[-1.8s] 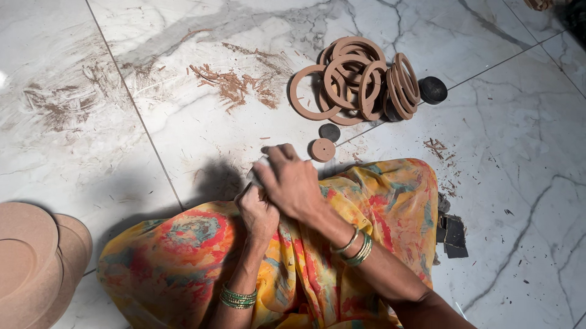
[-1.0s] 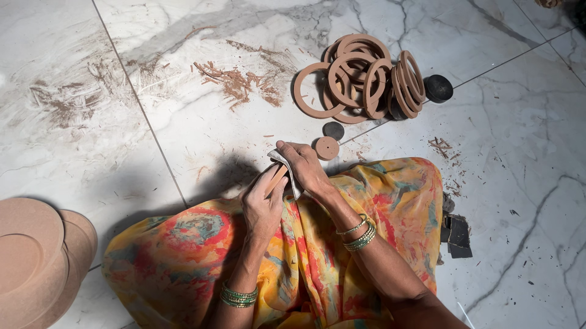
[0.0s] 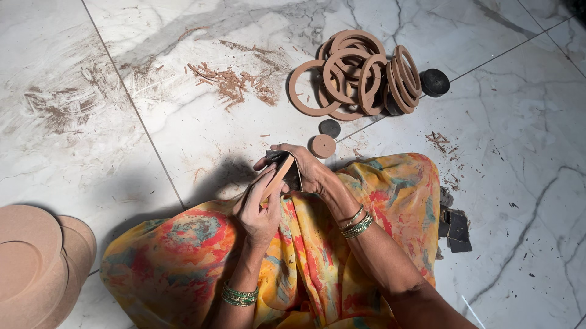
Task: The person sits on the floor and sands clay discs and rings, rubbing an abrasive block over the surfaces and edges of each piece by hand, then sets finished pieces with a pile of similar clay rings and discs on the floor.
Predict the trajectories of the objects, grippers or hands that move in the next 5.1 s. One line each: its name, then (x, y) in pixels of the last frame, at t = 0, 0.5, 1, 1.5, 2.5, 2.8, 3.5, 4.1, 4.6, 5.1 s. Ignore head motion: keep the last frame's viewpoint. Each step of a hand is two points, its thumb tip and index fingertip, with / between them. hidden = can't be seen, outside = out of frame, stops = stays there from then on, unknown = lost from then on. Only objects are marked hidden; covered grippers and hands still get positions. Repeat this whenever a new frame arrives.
black and white sandpaper piece: (287, 166) (257, 170) (287, 166) (277, 163) (261, 174) (280, 167) (300, 176) (300, 181) (297, 185) (323, 161)
right hand: (275, 147)/(259, 167) (261, 157)/(265, 157) (272, 141)/(259, 162) (269, 137)/(257, 155) (274, 162)/(274, 150) (276, 148)/(268, 147) (290, 168)/(278, 152) (291, 170)/(287, 161) (287, 175)/(282, 167) (324, 132)/(305, 140)

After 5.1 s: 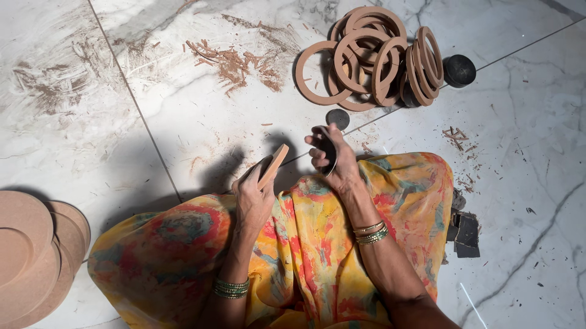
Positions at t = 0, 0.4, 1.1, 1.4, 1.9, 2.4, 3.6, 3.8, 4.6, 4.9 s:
flat tan clay disc: (272, 167) (274, 171) (277, 178) (285, 173) (283, 172) (283, 166) (290, 170) (288, 170) (281, 171) (279, 172)
black and white sandpaper piece: (328, 154) (256, 171) (272, 154) (291, 157) (291, 158) (294, 162) (302, 150) (274, 163) (285, 160) (288, 159)
left hand: (273, 176)/(267, 160) (278, 181)/(270, 164) (273, 176)/(274, 159) (280, 176)/(282, 160) (283, 172)/(288, 158) (292, 180)/(288, 175) (279, 183)/(281, 157) (275, 182)/(278, 165) (278, 179)/(265, 167) (275, 173)/(272, 160)
right hand: (331, 123)/(310, 130) (255, 154)/(262, 133) (271, 137)/(266, 139) (294, 126)/(276, 150) (297, 126)/(285, 154) (298, 145)/(293, 153) (306, 119)/(292, 146) (269, 151)/(278, 148) (256, 163)/(257, 146) (267, 131)/(252, 149)

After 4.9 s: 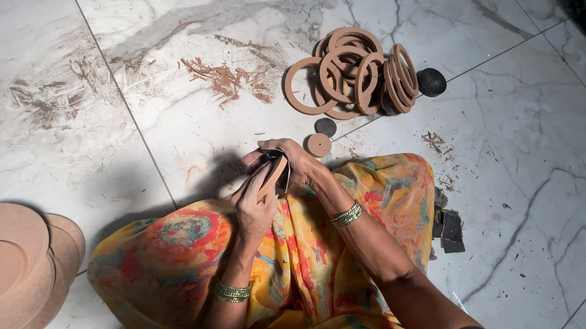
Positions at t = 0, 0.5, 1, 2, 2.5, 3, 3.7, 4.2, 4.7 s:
flat tan clay disc: (273, 177) (275, 175) hidden hidden (253, 165) (257, 174) (262, 186) (263, 189) (270, 179)
black and white sandpaper piece: (281, 166) (283, 165) (253, 173) (252, 186) (312, 160) (231, 181) (257, 161) (267, 175) (314, 162)
left hand: (269, 179)/(267, 166) (266, 182)/(265, 166) (262, 179)/(264, 177) (275, 186)/(261, 175) (242, 180)/(236, 143) (202, 174)/(246, 136) (236, 169)/(257, 147) (245, 170)/(258, 147) (246, 162)/(259, 159)
right hand: (260, 140)/(246, 158) (255, 142)/(244, 161) (251, 159)/(253, 159) (257, 155)/(251, 149) (301, 129)/(285, 147) (212, 192)/(212, 141) (247, 125)/(245, 107) (273, 160)/(273, 150) (331, 113)/(291, 129)

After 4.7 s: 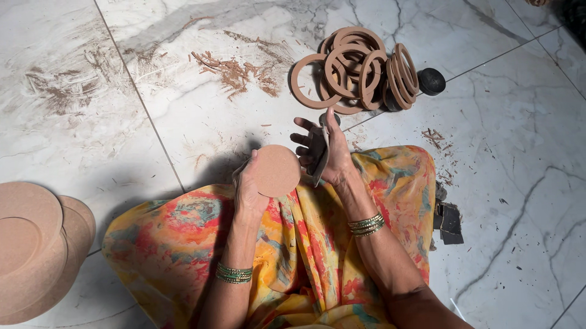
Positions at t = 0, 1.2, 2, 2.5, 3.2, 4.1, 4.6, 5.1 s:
flat tan clay disc: (275, 171) hidden (264, 178) (269, 174) (277, 167) (111, 175) hidden hidden
black and white sandpaper piece: (319, 154) (261, 168) (257, 166) (256, 173) (278, 160) (324, 174) (310, 198) (317, 191)
left hand: (251, 154)/(264, 152) (286, 179)/(277, 167) (263, 176)/(264, 176) (276, 175)/(266, 184) (267, 175)/(264, 165) (69, 199)/(76, 190) (46, 228)/(45, 231) unknown
right hand: (335, 106)/(297, 122) (263, 144)/(267, 137) (259, 145)/(254, 150) (262, 151)/(262, 155) (263, 140)/(251, 156) (315, 150)/(298, 167) (303, 173)/(291, 188) (325, 163)/(299, 172)

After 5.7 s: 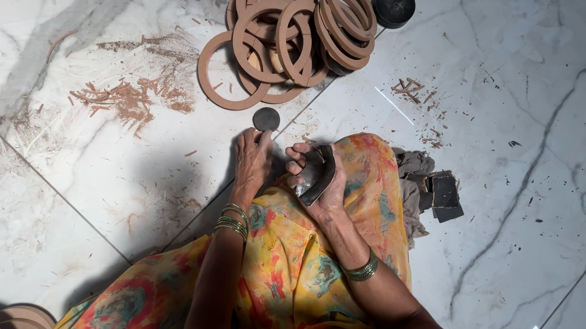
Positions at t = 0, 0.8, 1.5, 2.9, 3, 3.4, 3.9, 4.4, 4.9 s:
black and white sandpaper piece: (315, 175) (195, 207) (217, 154) (224, 188) (209, 198) (221, 191) (233, 183) (245, 175) (209, 204)
small thick clay disc with center hole: (259, 142) (225, 179) (185, 222) (180, 226) (181, 226) (185, 228) (190, 230) (183, 215) hidden
left hand: (270, 156)/(270, 129) (191, 185)/(208, 161) (193, 177)/(208, 169) (184, 178)/(213, 158) (191, 176)/(218, 154) (188, 183)/(213, 154) (188, 182)/(215, 154) (216, 175)/(213, 169) (243, 183)/(228, 171)
right hand: (334, 144)/(299, 148) (177, 193)/(181, 161) (202, 130)/(208, 127) (196, 150)/(219, 159) (188, 164)/(210, 162) (165, 198)/(168, 178) (192, 162)/(194, 144) (246, 137)/(224, 152) (201, 181)/(184, 151)

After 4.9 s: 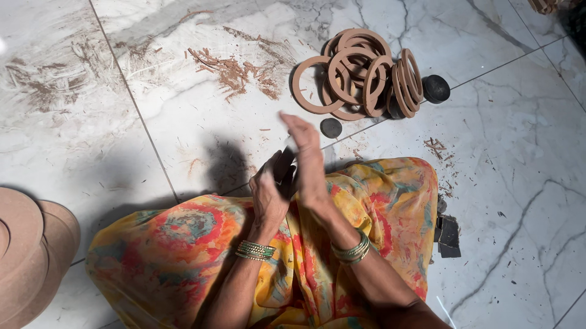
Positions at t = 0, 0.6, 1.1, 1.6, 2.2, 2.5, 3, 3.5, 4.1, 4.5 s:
black and white sandpaper piece: (286, 166) hidden hidden (273, 149) (285, 141) (258, 167) (257, 168) (278, 147) (276, 155) (277, 156)
small thick clay disc with center hole: hidden hidden (283, 165) (289, 172) (289, 160) (287, 161) (285, 162) (282, 164) (280, 174) (276, 175)
left hand: (292, 172)/(282, 158) (296, 181)/(286, 170) (285, 173)/(274, 152) (286, 178)/(281, 158) (280, 175)/(276, 150) (287, 179)/(273, 161) (287, 180)/(273, 162) (276, 175)/(274, 153) (282, 179)/(273, 162) (286, 183)/(272, 172)
right hand: (297, 141)/(280, 120) (268, 142)/(270, 147) (281, 134)/(274, 140) (268, 134)/(256, 148) (277, 128)/(264, 141) (264, 153)/(258, 147) (264, 150)/(259, 149) (276, 131)/(262, 139) (267, 136)/(254, 145) (268, 139)/(258, 152)

